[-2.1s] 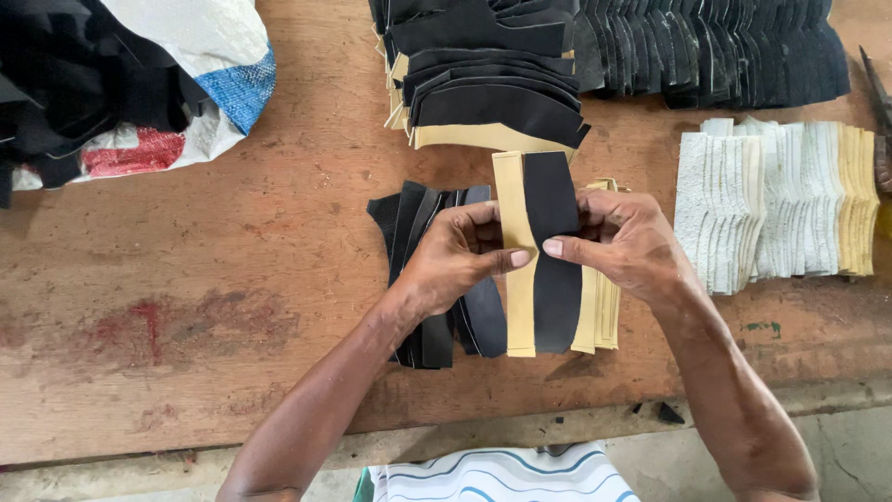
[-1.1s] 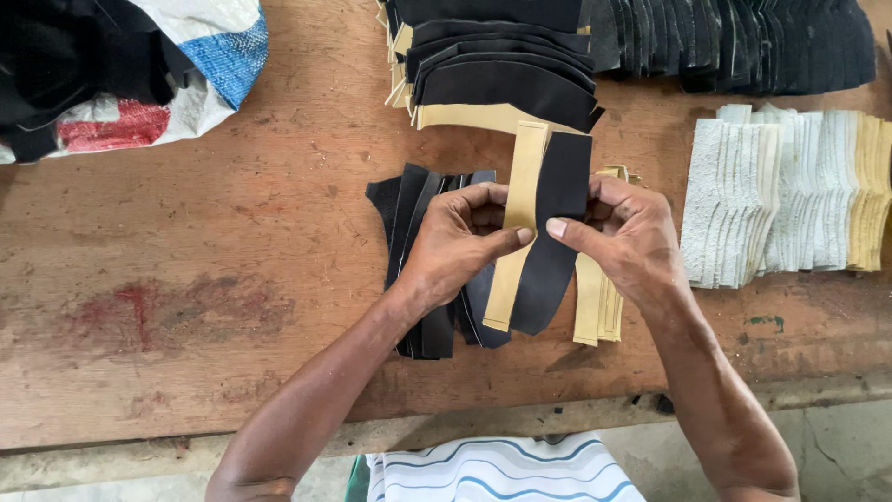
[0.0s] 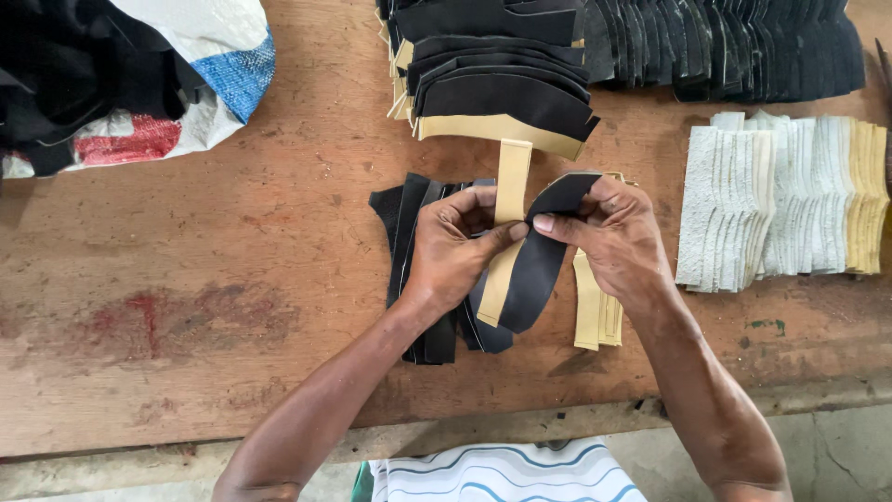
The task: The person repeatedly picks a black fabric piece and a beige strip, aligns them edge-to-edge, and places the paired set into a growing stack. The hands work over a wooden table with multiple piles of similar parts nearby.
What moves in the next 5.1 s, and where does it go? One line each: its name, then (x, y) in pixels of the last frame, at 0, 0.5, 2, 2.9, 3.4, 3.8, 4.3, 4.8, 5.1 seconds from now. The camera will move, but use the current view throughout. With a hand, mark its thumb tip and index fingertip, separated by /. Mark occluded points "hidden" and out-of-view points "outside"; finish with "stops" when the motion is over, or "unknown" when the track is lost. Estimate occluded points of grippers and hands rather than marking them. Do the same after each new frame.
beige strip: (507, 233) (509, 237) (509, 251) (504, 249) (509, 255) (504, 256) (500, 254) (499, 262) (498, 262)
black curved fabric piece: (542, 251) (546, 240) (544, 255) (541, 254) (546, 260) (541, 262) (534, 260) (533, 268) (532, 270)
right hand: (540, 225)/(546, 198) (541, 224)/(543, 192) (540, 219)/(537, 185) (538, 214)/(538, 185) (535, 222)/(538, 192) (531, 226)/(537, 199) (536, 218)/(532, 197) (533, 224)/(528, 205) (544, 219)/(539, 208)

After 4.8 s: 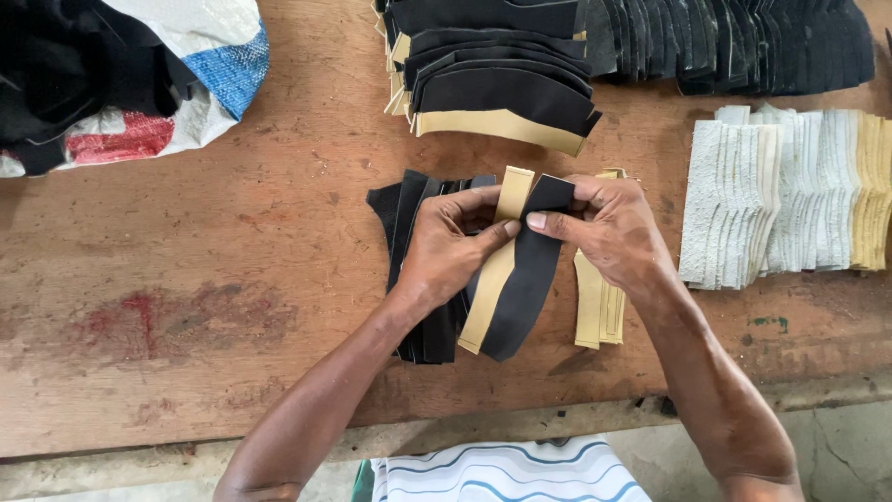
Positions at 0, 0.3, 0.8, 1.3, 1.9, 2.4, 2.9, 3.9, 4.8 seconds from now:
beige strip: (499, 259) (498, 259) (493, 255) (502, 269) (504, 268) (504, 275) (508, 272) (517, 282) (526, 280)
black curved fabric piece: (534, 265) (532, 267) (527, 261) (539, 273) (539, 271) (539, 278) (545, 275) (554, 282) (564, 279)
left hand: (517, 227)/(517, 192) (518, 221)/(518, 191) (511, 214)/(511, 187) (516, 224)/(519, 203) (509, 219)/(510, 191) (513, 227)/(515, 195) (507, 206)/(517, 199) (514, 210)/(511, 182) (519, 220)/(510, 179)
right hand: (533, 221)/(528, 202) (544, 216)/(539, 205) (535, 209)/(533, 195) (534, 212)/(533, 206) (536, 216)/(540, 203) (531, 220)/(532, 209) (537, 208)/(537, 197) (543, 209)/(540, 206) (555, 224)/(546, 207)

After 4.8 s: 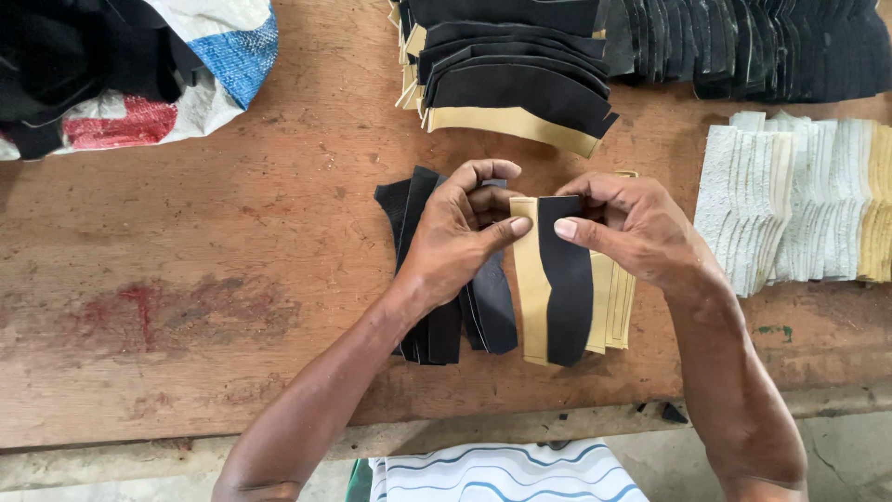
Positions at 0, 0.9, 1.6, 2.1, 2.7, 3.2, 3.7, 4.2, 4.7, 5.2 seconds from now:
beige strip: (532, 282) (532, 282) (535, 287) (533, 293) (548, 242) (500, 122) (510, 122) stops
black curved fabric piece: (570, 282) (570, 283) (571, 290) (568, 297) (560, 216) (498, 91) (514, 96) stops
left hand: (527, 220)/(520, 178) (532, 221)/(535, 210) (529, 223)/(535, 211) (535, 222)/(541, 212) (486, 197)/(488, 171) (472, 214)/(473, 175) (461, 216)/(484, 168) (463, 208)/(468, 160) (469, 225)/(486, 191) (469, 232)/(487, 192)
right hand: (563, 226)/(554, 208) (553, 214)/(555, 199) (548, 215)/(543, 205) (541, 215)/(540, 212) (561, 241)/(568, 216) (524, 119)/(521, 52) (496, 230)/(504, 184) (512, 226)/(488, 179) (531, 246)/(513, 217) (525, 217)/(498, 194)

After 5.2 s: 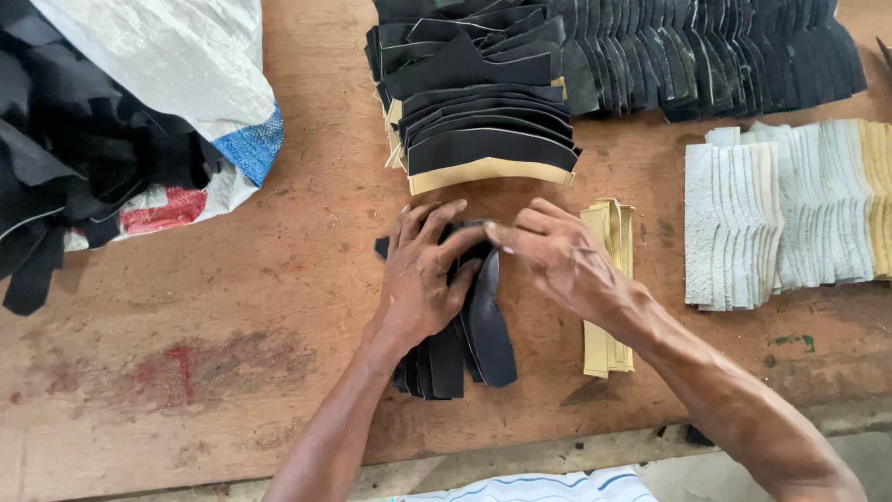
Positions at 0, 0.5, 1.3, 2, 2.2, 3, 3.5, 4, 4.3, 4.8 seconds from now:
dark navy fabric piece: (486, 303) (548, 417) (565, 397) (537, 352) (520, 318) (562, 262) (485, 253) (464, 238) (464, 254) (494, 274)
beige strip: (596, 287) (596, 287) (596, 287) (596, 287) (596, 287) (668, 422) (551, 301) (513, 324) (555, 317) (602, 272)
left hand: (471, 268)/(483, 230) (478, 267)/(482, 233) (517, 301)/(523, 278) (556, 340)/(570, 327) (525, 284)/(533, 290) (563, 240)/(579, 228) (484, 217)/(489, 188) (462, 212)/(465, 205) (459, 219)/(465, 201) (490, 234)/(497, 230)
right hand: (524, 249)/(495, 231) (636, 461)/(602, 449) (585, 351)/(575, 360) (573, 301)/(570, 267) (589, 265)/(584, 205) (667, 442)/(658, 398) (575, 294)/(572, 270) (529, 332)/(496, 303) (558, 307)/(545, 297) (601, 272)/(603, 249)

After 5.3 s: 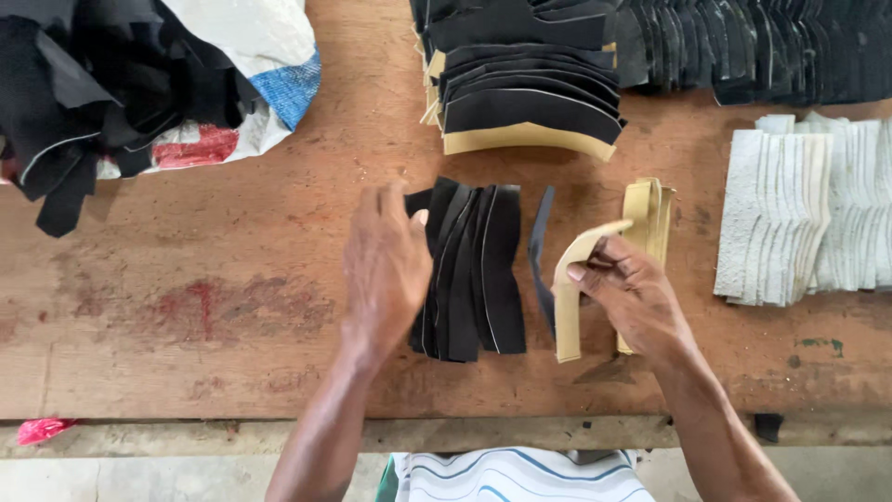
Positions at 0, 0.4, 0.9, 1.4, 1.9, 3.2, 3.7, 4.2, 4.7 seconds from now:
beige strip: (570, 272) (451, 257) (435, 273) (469, 243) (550, 226) (600, 208) (593, 239) (587, 240) (560, 260)
black flared fabric piece: (417, 205) (417, 205) (422, 223) (320, 189) (476, 199) (533, 246) (503, 265) (521, 240) (388, 234)
left hand: (425, 217)/(410, 184) (428, 218)/(422, 201) (440, 236)/(436, 215) (339, 202)/(321, 161) (478, 199)/(491, 184) (528, 224)/(540, 217) (527, 241)/(534, 216) (524, 227)/(528, 218) (392, 230)/(391, 232)
right hand: (573, 273)/(569, 262) (463, 259)/(456, 251) (461, 265)/(451, 250) (468, 238)/(454, 215) (556, 234)/(543, 201) (599, 217)/(595, 203) (592, 249)/(594, 220) (583, 245)/(585, 222) (556, 263)/(549, 240)

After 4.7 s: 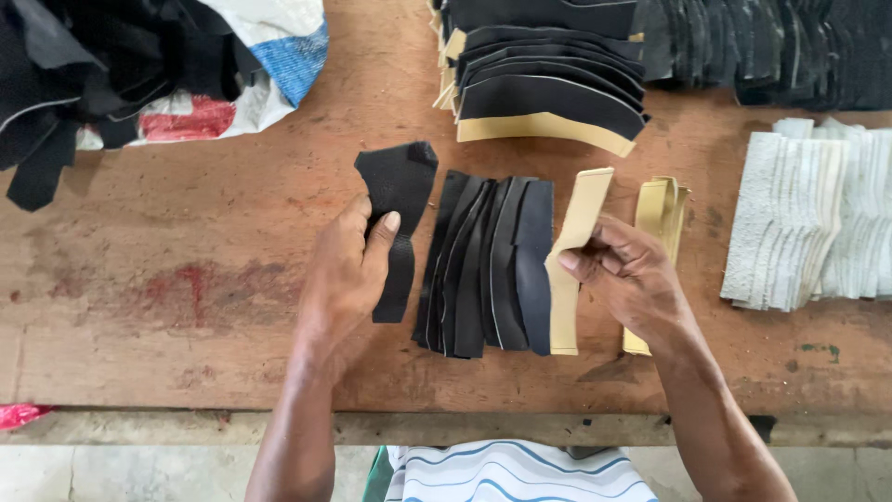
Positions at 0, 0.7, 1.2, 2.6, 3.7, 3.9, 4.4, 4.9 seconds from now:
beige strip: (569, 257) (503, 223) (489, 227) (486, 223) (530, 192) (565, 205) (635, 212) (620, 247)
black flared fabric piece: (396, 223) (354, 219) stops
black wide fabric piece: hidden hidden hidden (458, 218) (370, 190) (502, 360) (621, 286) (550, 216)
left hand: (395, 218)/(393, 220) (449, 235)/(457, 225) (451, 247)/(456, 222) (443, 227)/(439, 208) (387, 241)/(348, 171) (510, 418)/(520, 405) (596, 372)/(627, 344) (549, 224)/(552, 193)
right hand: (562, 259)/(556, 234) (493, 217)/(490, 210) (481, 226)/(478, 208) (492, 228)/(481, 214) (531, 191)/(523, 180) (571, 201)/(565, 193) (635, 235)/(629, 206) (627, 247)/(627, 223)

